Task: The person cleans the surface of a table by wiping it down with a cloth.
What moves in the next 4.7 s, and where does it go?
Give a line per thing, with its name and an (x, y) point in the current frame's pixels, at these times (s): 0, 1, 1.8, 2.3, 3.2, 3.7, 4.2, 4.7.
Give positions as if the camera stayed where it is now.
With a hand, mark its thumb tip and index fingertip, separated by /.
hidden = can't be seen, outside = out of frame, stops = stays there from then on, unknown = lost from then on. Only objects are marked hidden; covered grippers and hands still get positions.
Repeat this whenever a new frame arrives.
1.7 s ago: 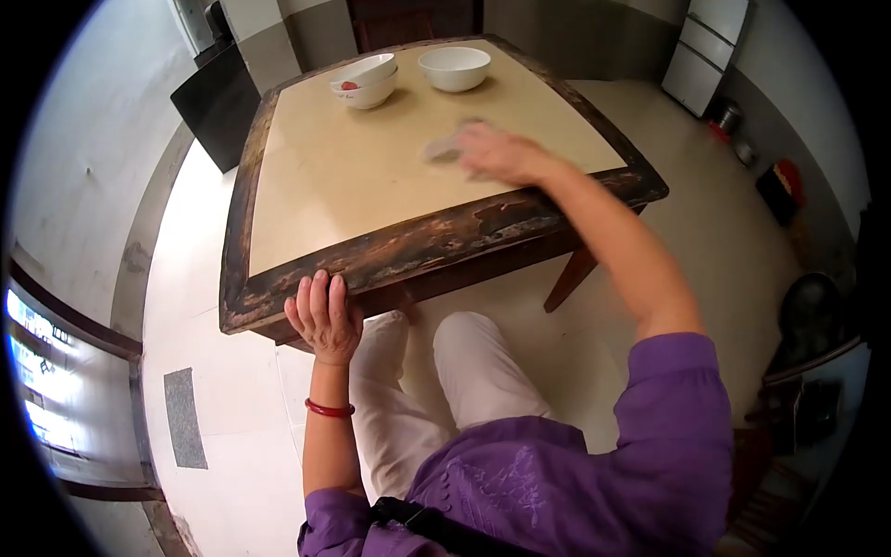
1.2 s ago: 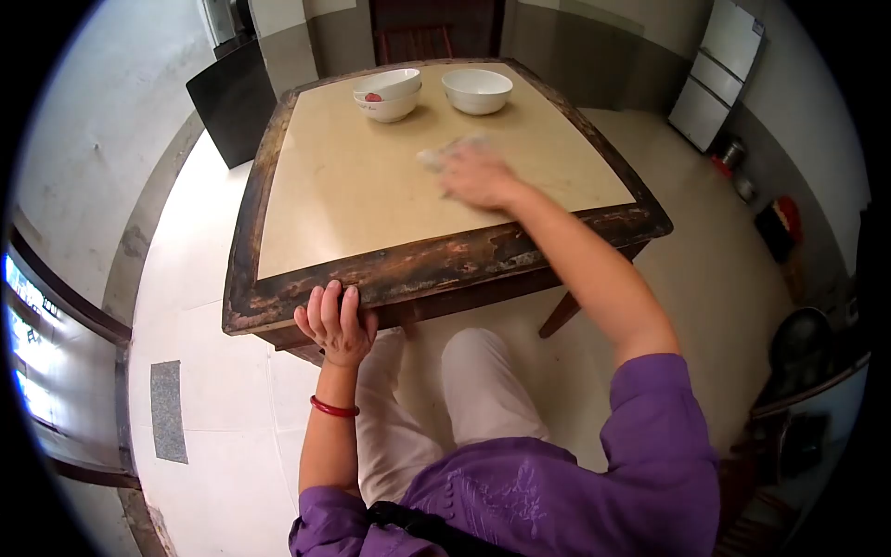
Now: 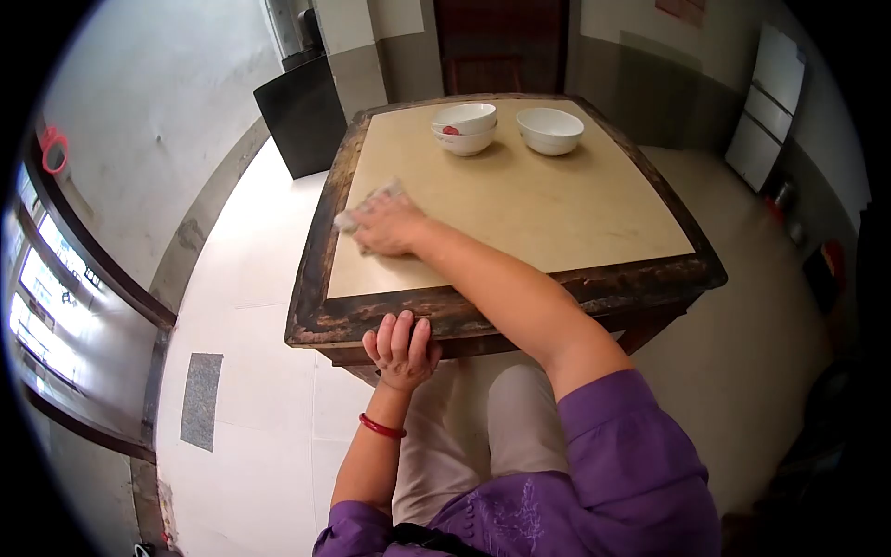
grey cleaning cloth: (365, 213) (600, 178) (499, 201) (470, 197) (417, 203) (393, 247) (372, 218) (347, 233)
right hand: (362, 232)/(360, 212) (609, 191)/(607, 176) (505, 217)/(506, 194) (471, 218)/(471, 195) (420, 219)/(417, 198) (408, 273)/(396, 245) (374, 239)/(372, 215) (348, 249)/(347, 227)

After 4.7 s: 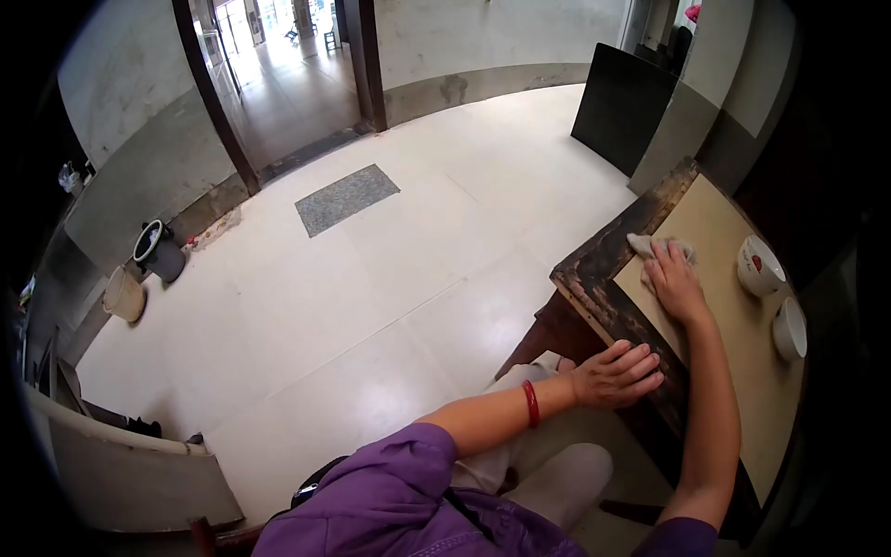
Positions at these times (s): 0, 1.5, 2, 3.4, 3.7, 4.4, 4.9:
grey cleaning cloth: (657, 251) (725, 338) (728, 342) (736, 333) (734, 369) (751, 325) (743, 399)
left hand: (638, 386)/(658, 376) (637, 388)/(659, 376) (634, 387)/(658, 377) (634, 391)/(661, 376) (647, 380)/(665, 356) (646, 377)/(655, 349) (644, 376)/(654, 349)
right hand: (651, 264)/(657, 245) (719, 356)/(726, 335) (722, 364)/(730, 342) (728, 354)/(734, 336) (726, 390)/(735, 367) (742, 331)/(750, 318) (731, 419)/(741, 393)

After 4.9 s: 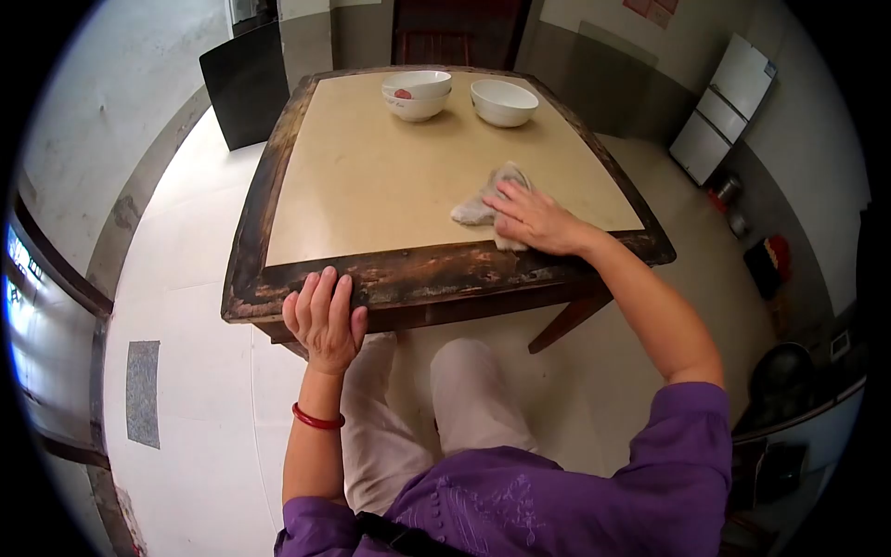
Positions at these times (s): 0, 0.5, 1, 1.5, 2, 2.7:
grey cleaning cloth: (494, 199) (485, 141) (565, 166) (374, 188) (492, 185) (565, 189)
right hand: (499, 226)/(488, 196) (479, 156)/(481, 139) (551, 177)/(558, 160) (361, 223)/(364, 188) (498, 213)/(491, 184) (567, 208)/(567, 187)

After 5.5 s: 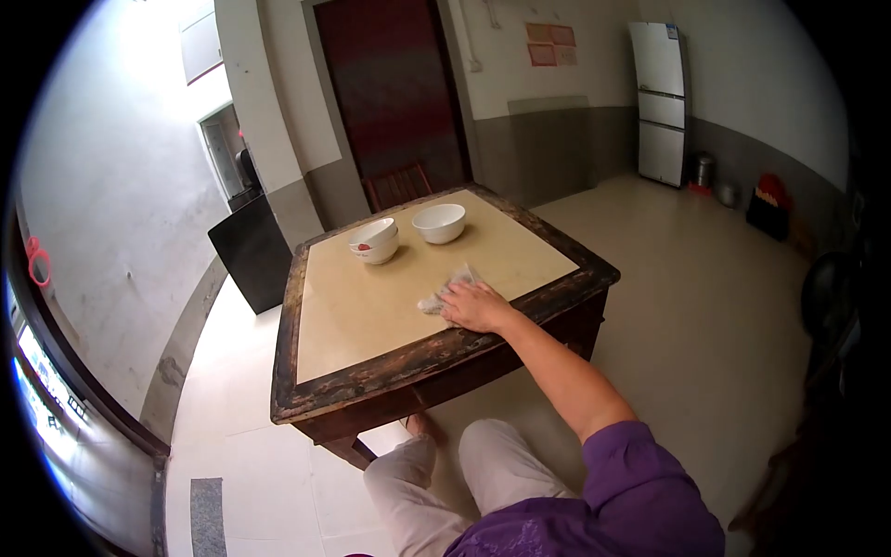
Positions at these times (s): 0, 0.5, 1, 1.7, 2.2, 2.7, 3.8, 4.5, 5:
grey cleaning cloth: hidden hidden (445, 292) (429, 310) (390, 282) (355, 296) (310, 313) (333, 314) (348, 296)

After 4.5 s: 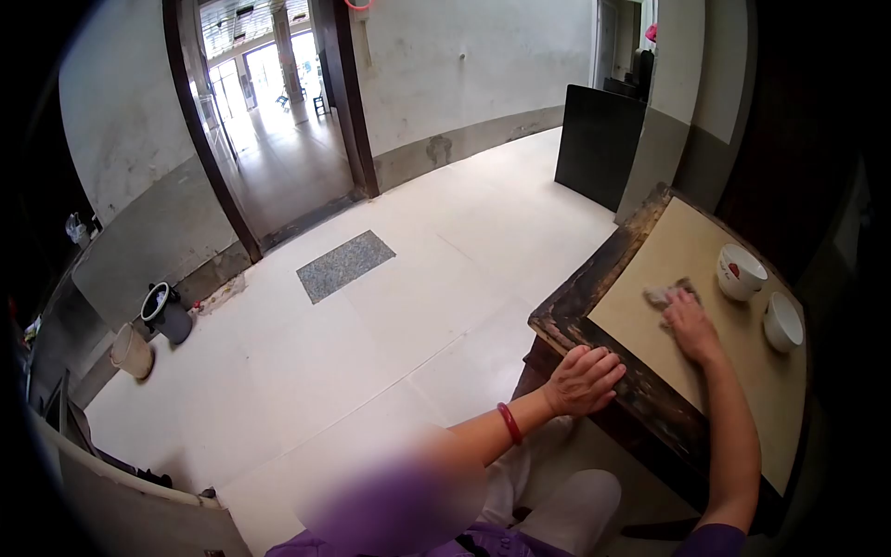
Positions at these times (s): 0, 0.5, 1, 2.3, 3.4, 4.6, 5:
grey cleaning cloth: (670, 295) (688, 293) (684, 370) (725, 374) (738, 384) (755, 382) (759, 360)
right hand: (670, 312)/(671, 295) (683, 307)/(688, 293) (680, 402)/(684, 373) (722, 392)/(727, 372) (736, 405)/(741, 384) (754, 394)/(758, 379) (751, 382)/(754, 370)

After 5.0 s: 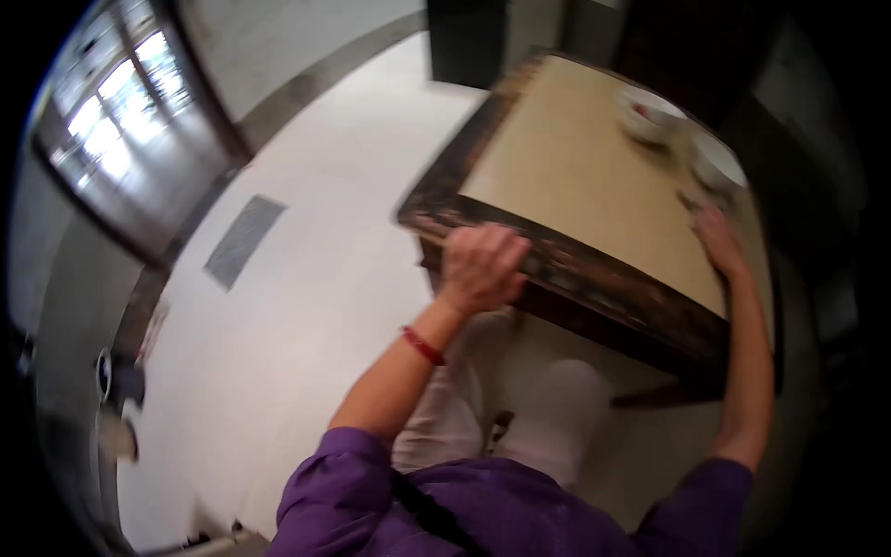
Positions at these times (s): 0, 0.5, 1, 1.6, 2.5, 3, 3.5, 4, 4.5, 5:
grey cleaning cloth: (700, 206) (717, 268) (726, 207) (769, 306) (590, 229) (681, 249) (608, 159) (492, 141) (574, 224) (600, 212)
left hand: (521, 272)/(523, 240) (525, 271)/(528, 238) (526, 275)/(528, 240) (525, 272)/(528, 237) (526, 271)/(529, 239) (524, 270)/(526, 238) (523, 272)/(525, 240) (524, 274)/(526, 241) (517, 278)/(527, 246) (623, 263)/(632, 224)
right hand: (697, 231)/(697, 217) (712, 291)/(716, 265) (723, 214)/(728, 203) (761, 319)/(768, 302) (575, 262)/(581, 222) (669, 268)/(674, 243) (602, 175)/(605, 161) (488, 165)/(493, 142) (623, 259)/(621, 215) (765, 338)/(762, 333)

